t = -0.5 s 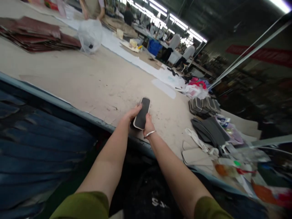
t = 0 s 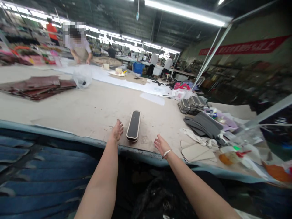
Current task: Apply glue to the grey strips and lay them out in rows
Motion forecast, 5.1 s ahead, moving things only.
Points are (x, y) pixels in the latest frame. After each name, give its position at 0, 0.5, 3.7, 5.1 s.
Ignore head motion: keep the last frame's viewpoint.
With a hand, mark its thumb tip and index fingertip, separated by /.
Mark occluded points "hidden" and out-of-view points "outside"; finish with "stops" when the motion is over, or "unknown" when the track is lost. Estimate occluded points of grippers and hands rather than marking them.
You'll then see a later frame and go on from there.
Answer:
stack of grey strips with beige edges: (134, 127) (134, 127) (190, 93) (192, 93)
left hand: (117, 118)/(121, 121) (111, 131)/(110, 128) (189, 91)/(190, 95) (189, 91)/(192, 93)
right hand: (159, 133)/(157, 135) (170, 144)/(165, 143) (191, 91)/(189, 94) (189, 96)/(196, 93)

